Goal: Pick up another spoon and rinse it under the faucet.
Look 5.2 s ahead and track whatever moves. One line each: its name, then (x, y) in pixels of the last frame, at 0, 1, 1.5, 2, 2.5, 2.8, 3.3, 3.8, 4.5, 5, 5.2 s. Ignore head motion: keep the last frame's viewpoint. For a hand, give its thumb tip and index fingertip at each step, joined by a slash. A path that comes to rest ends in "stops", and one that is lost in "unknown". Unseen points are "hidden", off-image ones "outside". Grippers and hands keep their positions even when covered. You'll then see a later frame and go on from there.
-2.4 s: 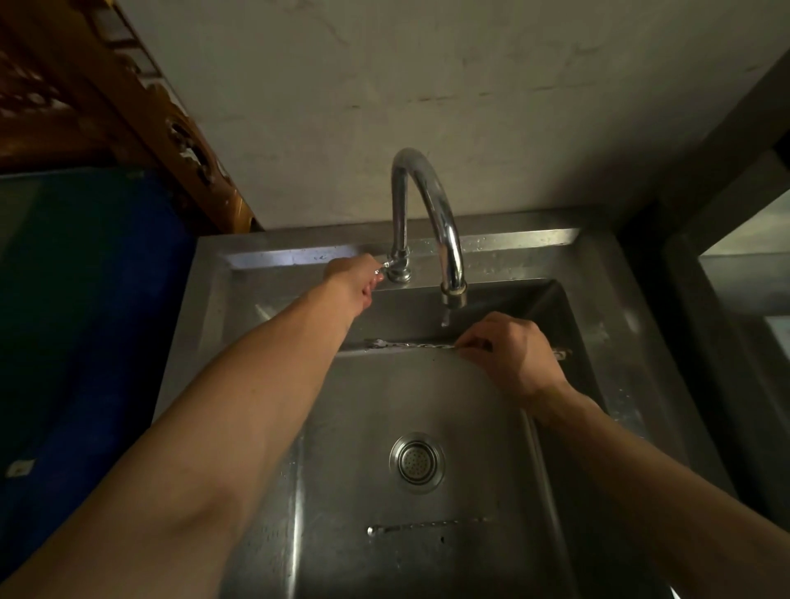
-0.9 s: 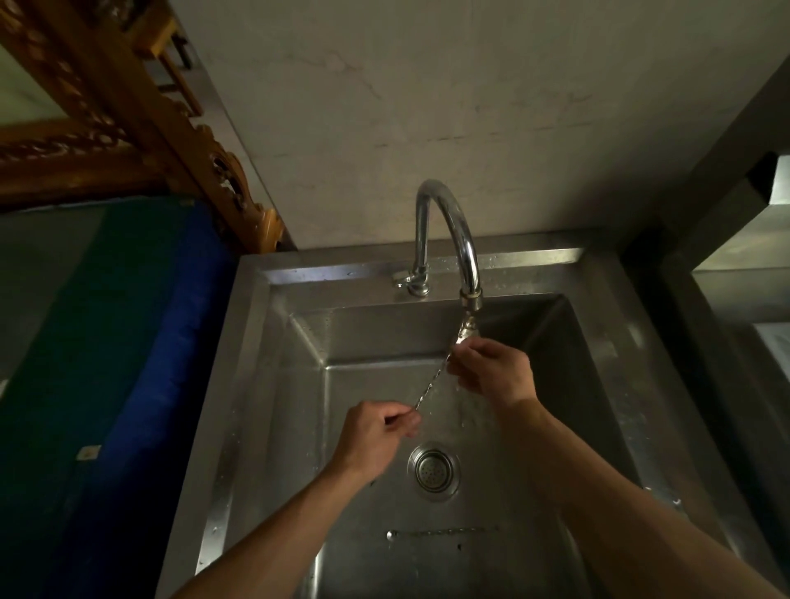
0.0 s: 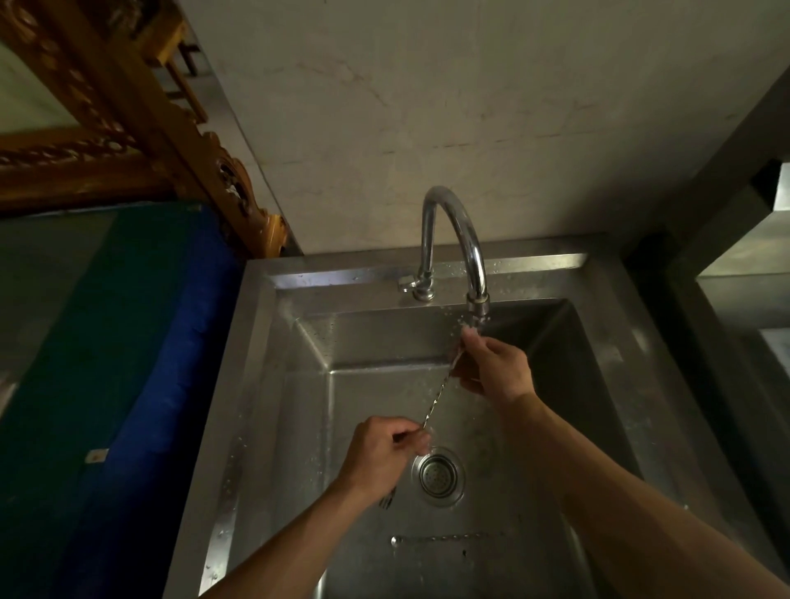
long twisted metal bar spoon with fork end: (431, 410) (434, 406) (441, 394) (457, 364) (506, 304) (542, 296) (559, 295) (565, 293) (533, 304) (461, 341) (430, 375)
left hand: (430, 435)/(432, 446) (441, 435)/(430, 438) (441, 419)/(434, 428) (455, 385)/(453, 399) (479, 324)/(479, 336) (470, 340)/(473, 331) (477, 346)/(473, 341) (478, 342)/(473, 337) (480, 334)/(485, 334) (431, 375)/(442, 373) (409, 407)/(414, 412)
right hand: (456, 337)/(454, 347) (452, 331)/(453, 334) (466, 317)/(464, 324) (475, 303)/(457, 324) (490, 311)/(484, 314) (535, 292)/(529, 292) (552, 290)/(546, 290) (556, 289)/(548, 288) (519, 306)/(514, 307) (466, 328)/(462, 332) (477, 316)/(470, 316)

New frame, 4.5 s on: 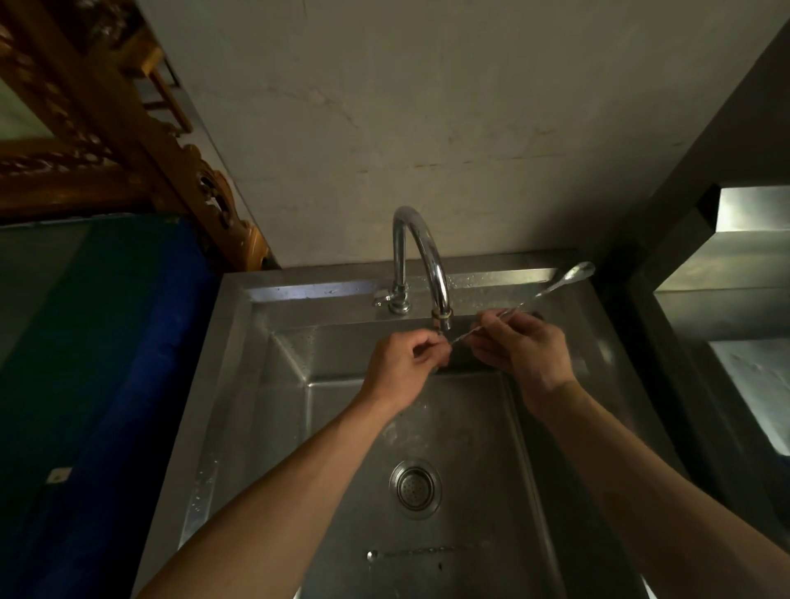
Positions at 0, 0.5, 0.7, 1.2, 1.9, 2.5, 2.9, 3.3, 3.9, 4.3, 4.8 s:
long twisted metal bar spoon with fork end: (497, 319) (430, 355) (400, 388) (398, 403) (485, 324) (523, 302) (518, 304) (511, 307) (515, 303) (462, 318) (395, 395)
left hand: (448, 348)/(453, 348) (401, 388)/(411, 386) (380, 420)/(384, 424) (386, 429)/(388, 437) (448, 345)/(454, 350) (440, 353)/(440, 346) (441, 347)/(438, 353) (442, 352)/(438, 354) (452, 340)/(445, 348) (433, 339)/(434, 348) (379, 425)/(381, 422)
right hand: (484, 320)/(479, 321) (434, 341)/(430, 346) (444, 330)/(437, 330) (436, 337)/(429, 332) (468, 325)/(468, 322) (519, 295)/(515, 298) (517, 297)/(513, 299) (510, 300)/(506, 300) (510, 302)/(505, 293) (443, 329)/(441, 318) (447, 317)/(435, 324)

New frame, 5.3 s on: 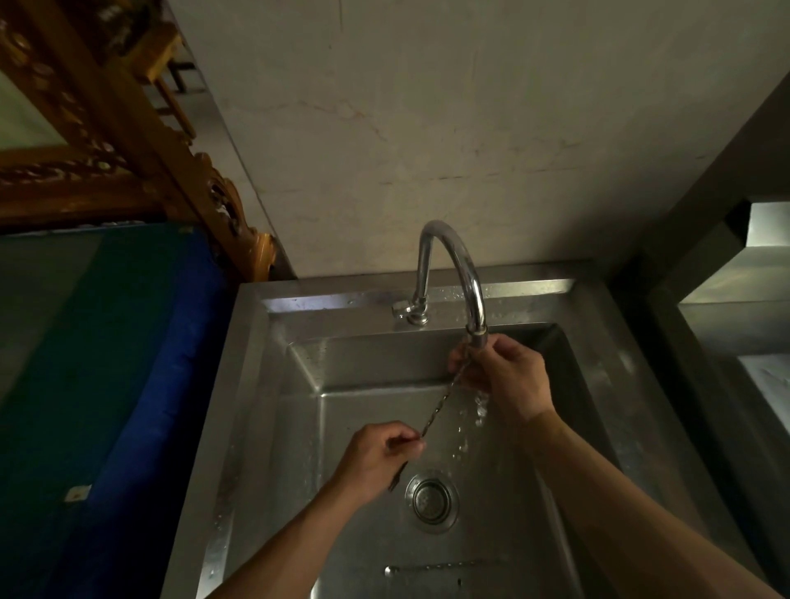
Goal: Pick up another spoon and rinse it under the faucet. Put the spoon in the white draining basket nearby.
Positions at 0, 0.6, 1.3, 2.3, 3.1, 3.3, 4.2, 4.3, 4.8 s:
long twisted metal bar spoon with fork end: (437, 411) (534, 322) (543, 314) (495, 351) (481, 395) (459, 395) (122, 493) outside outside
left hand: (425, 442)/(426, 444) (466, 369)/(471, 369) (446, 362)/(449, 360) (397, 343)/(403, 333) (431, 420)/(431, 415) (399, 418)/(412, 408) outside outside outside
right hand: (466, 345)/(462, 352) (539, 304)/(525, 311) (541, 295)/(527, 302) (491, 336)/(479, 344) (524, 408)/(522, 412) (516, 420)/(499, 384) (228, 507)/(191, 505) (69, 552)/(33, 553) outside

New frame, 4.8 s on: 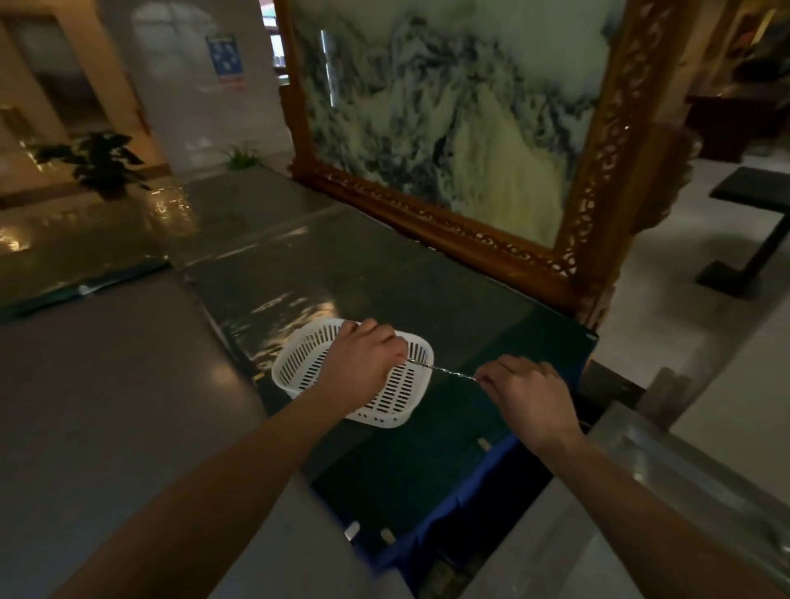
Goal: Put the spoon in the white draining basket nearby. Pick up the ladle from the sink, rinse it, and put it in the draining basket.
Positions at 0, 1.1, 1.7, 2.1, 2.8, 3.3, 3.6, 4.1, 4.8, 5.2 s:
long twisted metal bar spoon with fork end: (441, 369) (346, 390) stops
left hand: (381, 366)/(398, 354) (324, 384)/(326, 384) (333, 366)/(336, 363) (422, 336)/(427, 329) outside outside outside outside outside outside
right hand: (486, 388)/(481, 385) (375, 400)/(372, 400) (383, 377)/(385, 374) (476, 365)/(486, 351) outside outside outside outside outside outside

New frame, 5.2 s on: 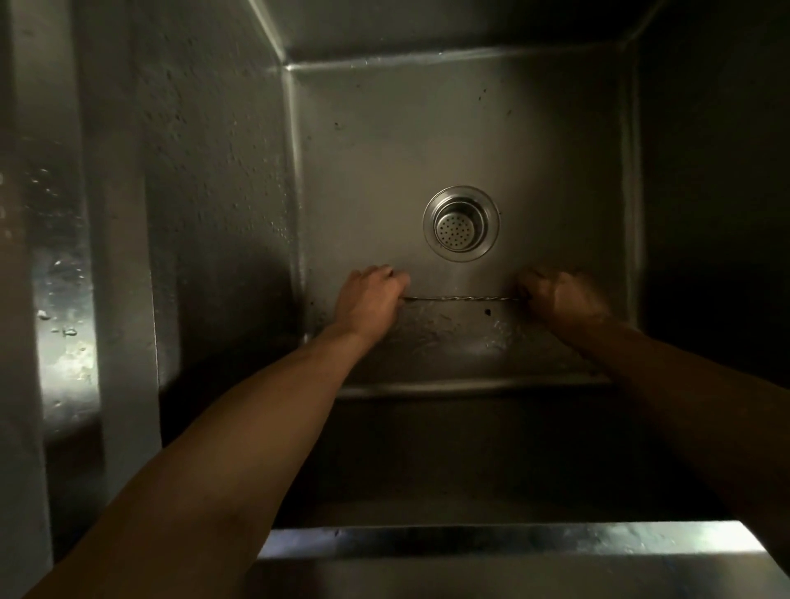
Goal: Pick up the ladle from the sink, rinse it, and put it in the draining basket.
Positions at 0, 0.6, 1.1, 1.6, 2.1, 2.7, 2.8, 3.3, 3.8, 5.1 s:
long twisted metal bar spoon with fork end: (462, 299) (496, 142) hidden hidden hidden hidden hidden hidden hidden outside
left hand: (400, 298)/(400, 292) (352, 148)/(355, 152) unknown
right hand: (532, 293)/(526, 284) (637, 131)/(633, 119) unknown

